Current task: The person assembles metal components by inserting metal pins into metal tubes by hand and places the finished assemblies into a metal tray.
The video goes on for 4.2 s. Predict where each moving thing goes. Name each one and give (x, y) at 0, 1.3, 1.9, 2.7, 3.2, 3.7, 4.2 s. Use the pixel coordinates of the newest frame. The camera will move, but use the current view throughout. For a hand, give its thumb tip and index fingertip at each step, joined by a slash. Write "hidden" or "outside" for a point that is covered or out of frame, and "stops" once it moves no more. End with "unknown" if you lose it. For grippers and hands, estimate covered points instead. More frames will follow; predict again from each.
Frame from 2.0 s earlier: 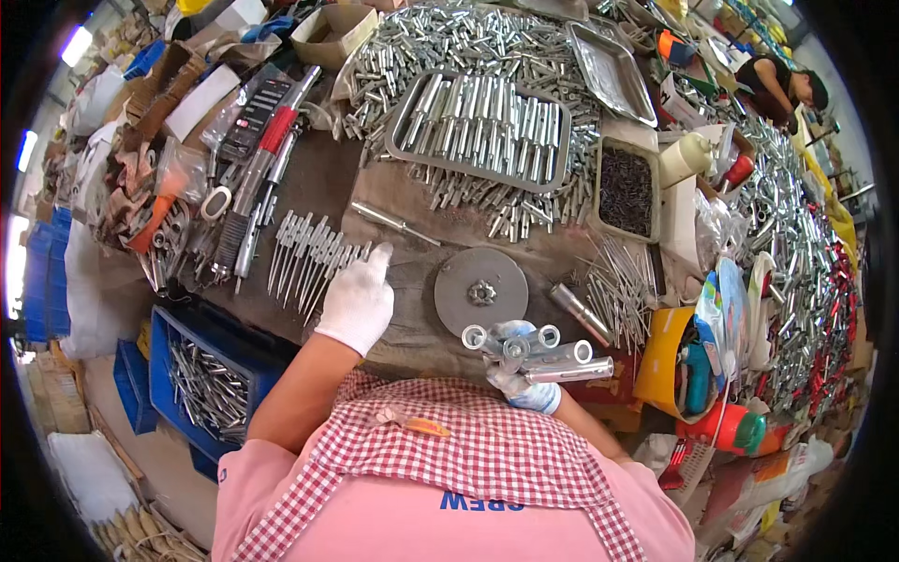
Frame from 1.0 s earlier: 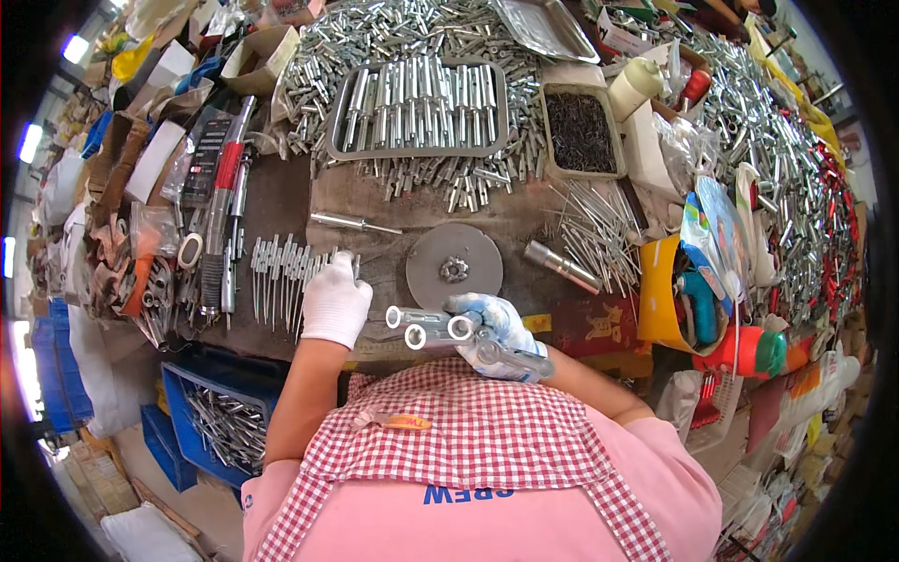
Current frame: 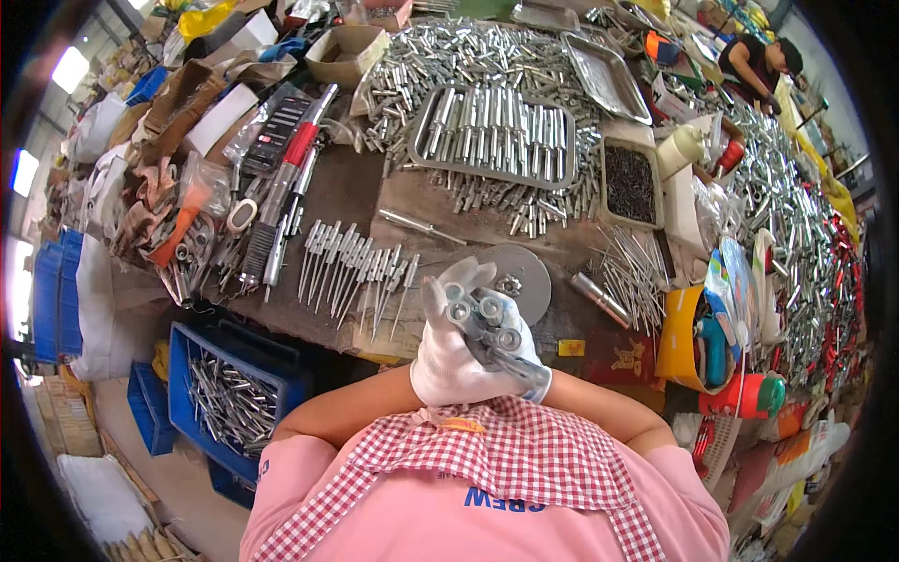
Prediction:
first bunch of metal tubes: (485, 320) (439, 108) (459, 123) (451, 121) stops
left hand: (512, 342)/(431, 276) (453, 72)/(446, 82) (471, 95)/(471, 93) (433, 45)/(427, 41) (206, 365)/(204, 374) (233, 412)/(219, 433) (228, 375)/(206, 381)
right hand: (492, 321)/(477, 293) (481, 321)/(498, 267) (489, 305)/(499, 265) (491, 309)/(495, 277) (513, 314)/(508, 283) (480, 331)/(474, 307) (469, 348)/(461, 330)

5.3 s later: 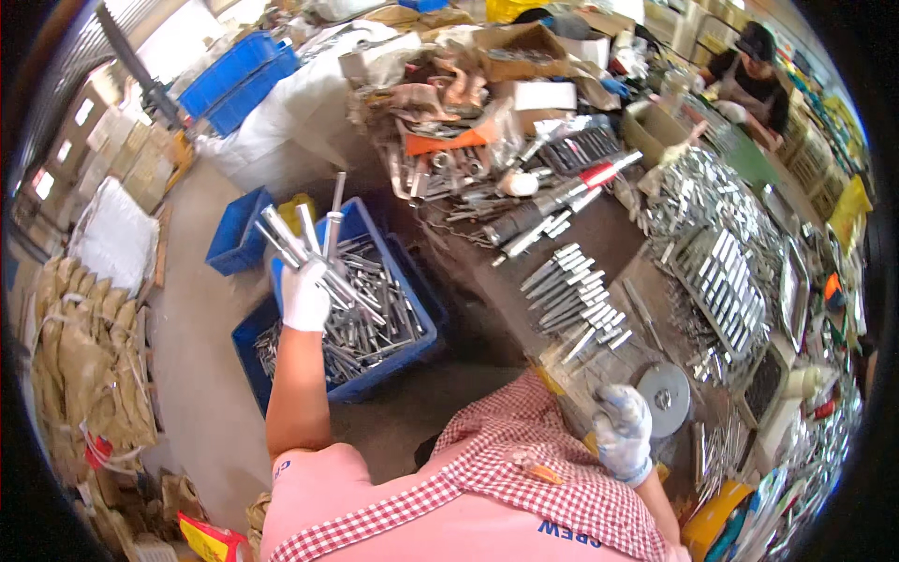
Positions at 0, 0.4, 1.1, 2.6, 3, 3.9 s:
second bunch of metal tubes: (315, 259) (618, 350) (634, 349) (649, 357) (644, 358) (642, 370)
left hand: (319, 265)/(310, 241) (614, 387)/(644, 352) (631, 391)/(644, 373) (659, 406)/(661, 394) (647, 401)/(653, 393) (644, 406)/(644, 392)
right hand: (597, 416)/(604, 395) (660, 385)/(663, 338) (713, 423)/(703, 391) (724, 428)/(720, 401) (724, 430)/(720, 405) (703, 429)/(694, 399)

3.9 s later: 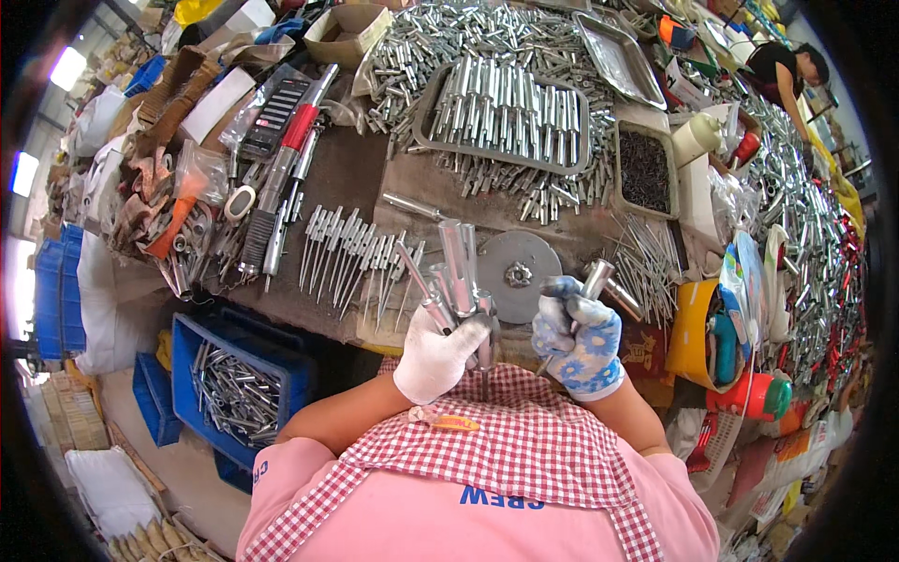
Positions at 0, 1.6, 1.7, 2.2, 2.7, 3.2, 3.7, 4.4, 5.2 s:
second bunch of metal tubes: (455, 284) (595, 360) (595, 354) (569, 307) (550, 268) (540, 277) (507, 323) (514, 332) (519, 325)
metal pin with thick end: (419, 209) (419, 209) (419, 209) (419, 209) (419, 209) (476, 266) (462, 327) hidden hidden
left hand: (485, 320)/(481, 300) (607, 378)/(622, 313) (610, 373)/(624, 314) (599, 335)/(573, 253) (416, 181)/(371, 180) (491, 277)/(496, 237) (469, 350)/(475, 307) (462, 361)/(494, 321) (419, 256)/(413, 246)
right hand: (583, 298)/(546, 272) (599, 320)/(575, 304) (597, 319)/(573, 303) (593, 309)/(565, 289) (513, 315)/(520, 273) (510, 313)/(514, 274) (483, 367)/(473, 316) (490, 378)/(476, 322) (493, 369)/(493, 331)

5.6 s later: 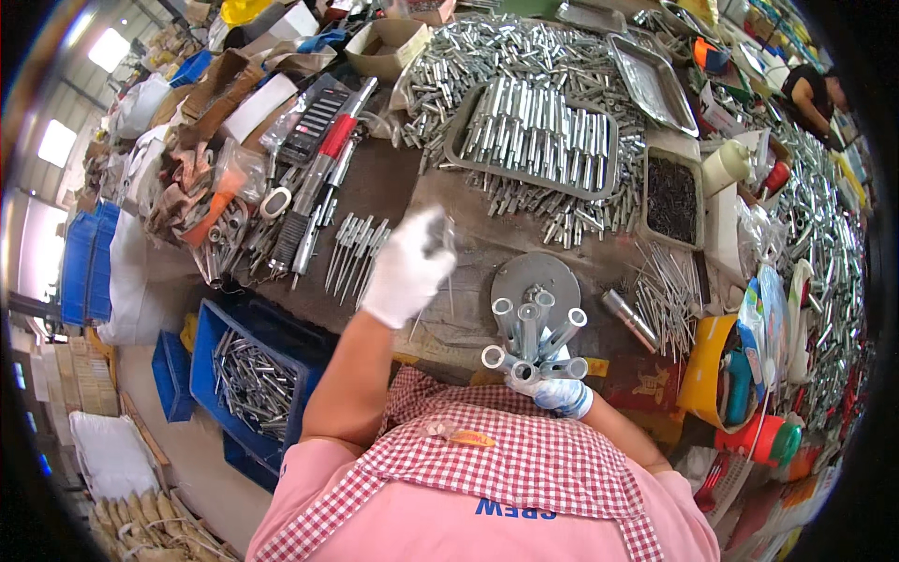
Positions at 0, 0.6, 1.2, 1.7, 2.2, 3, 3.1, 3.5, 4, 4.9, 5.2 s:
second bunch of metal tubes: (534, 344) (529, 361) (531, 370) (527, 368) (532, 336) (536, 338) (537, 337) (536, 340) (537, 343) (549, 348) (540, 347)
metal pin with thick end: (447, 253) (457, 270) (477, 334) hidden hidden hidden hidden hidden hidden hidden hidden
metal pin with thick end: hidden hidden (420, 260) (427, 254) (412, 252) (481, 320) (482, 319) (483, 324) (484, 328) hidden hidden
left hand: (447, 253)/(442, 214) (463, 294)/(436, 213) (480, 357)/(483, 300) (441, 287)/(427, 269) (409, 247)/(372, 188) (496, 351)/(491, 277) (500, 351)/(493, 276) (498, 365)/(501, 290) (496, 358)/(505, 285) (502, 417)/(513, 375) (430, 264)/(417, 246)
right hand: (499, 382)/(507, 343) (504, 396)/(506, 348) (518, 412)/(485, 351) (506, 401)/(496, 364) (504, 380)/(504, 346) (509, 394)/(499, 359) (509, 395)/(499, 360) (510, 400)/(493, 361) (510, 397)/(499, 365) (509, 408)/(487, 361) (509, 400)/(493, 347)

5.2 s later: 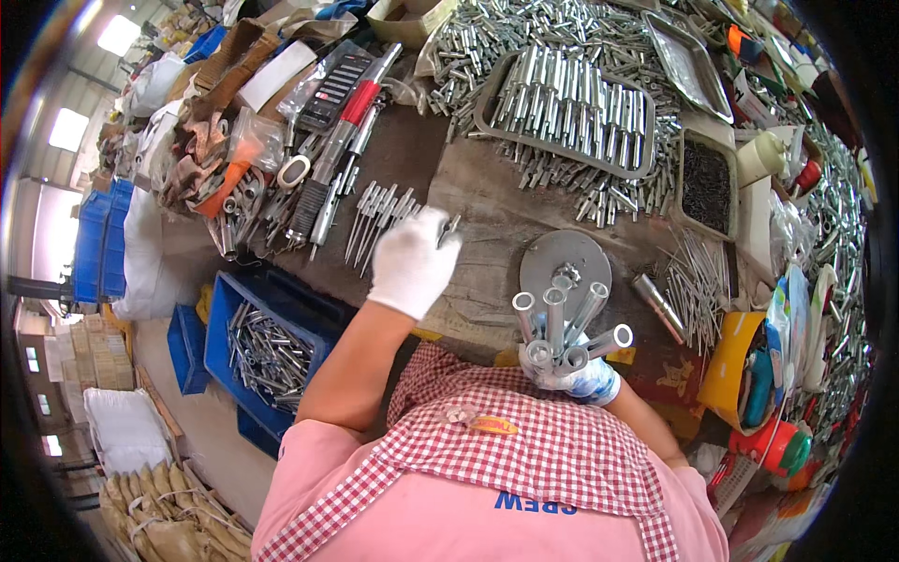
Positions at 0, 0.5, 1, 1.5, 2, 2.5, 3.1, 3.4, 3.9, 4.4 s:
second bunch of metal tubes: (565, 330) (525, 339) (520, 348) (523, 357) (527, 360) (528, 361) (540, 370) (539, 377) (532, 351) (553, 322)
metal pin with thick end: (444, 233) (461, 223) (431, 257) (494, 308) (493, 310) (491, 310) (533, 333) hidden hidden hidden
left hand: (453, 238)/(440, 219) (457, 228)/(455, 190) (444, 281)/(371, 175) (507, 341)/(490, 278) (508, 336)/(487, 276) (502, 334)/(494, 275) (470, 309)/(489, 244) (420, 232)/(414, 216) (440, 244)/(437, 245) (451, 242)/(447, 232)
right hand: (530, 384)/(516, 328) (520, 376)/(512, 330) (522, 377)/(519, 332) (517, 385)/(519, 329) (516, 391)/(518, 328) (517, 394)/(518, 330) (527, 400)/(513, 343) (538, 394)/(516, 347) (530, 390)/(520, 334) (530, 358)/(524, 321)

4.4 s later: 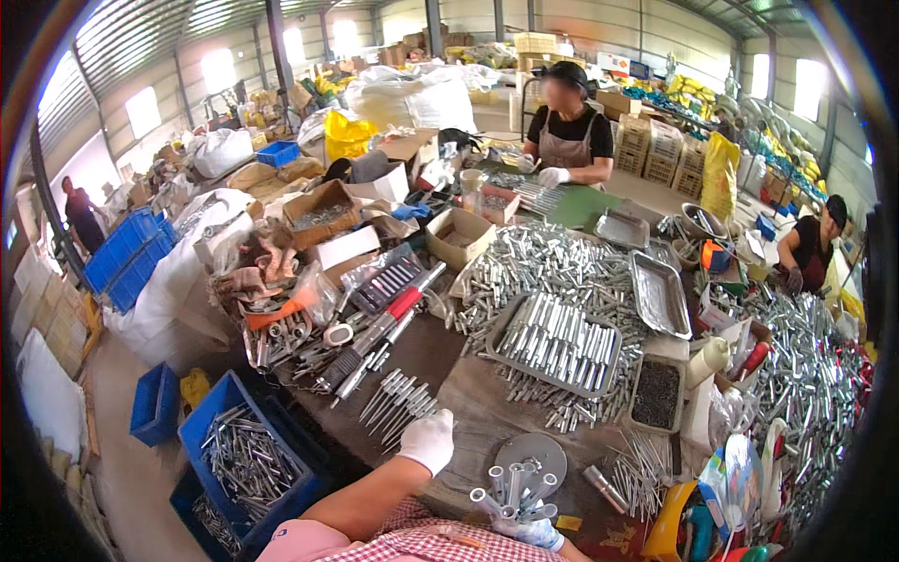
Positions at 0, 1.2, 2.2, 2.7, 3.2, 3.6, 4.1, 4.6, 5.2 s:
second bunch of metal tubes: (514, 499) hidden (516, 514) (489, 522) (483, 518) (479, 519) (479, 524) (492, 527) (494, 505)
metal pin with thick end: hidden (459, 450) (496, 435) (533, 419) (538, 418) (521, 444) (508, 455) hidden hidden
left hand: (445, 430)/(443, 423) (461, 432)/(460, 397) (504, 462)/(504, 423) (493, 424)/(472, 363) (488, 444)/(478, 379) (491, 471)/(503, 428) (491, 479)/(502, 448) (455, 456)/(484, 421) (428, 427)/(421, 422)
right hand: (491, 523)/(490, 496) (419, 445)/(397, 438) (506, 489)/(474, 498) (489, 542)/(475, 509) (487, 539)/(475, 504) (485, 541)/(472, 503) (491, 536)/(472, 506) (501, 548)/(473, 509) (486, 533)/(481, 502)

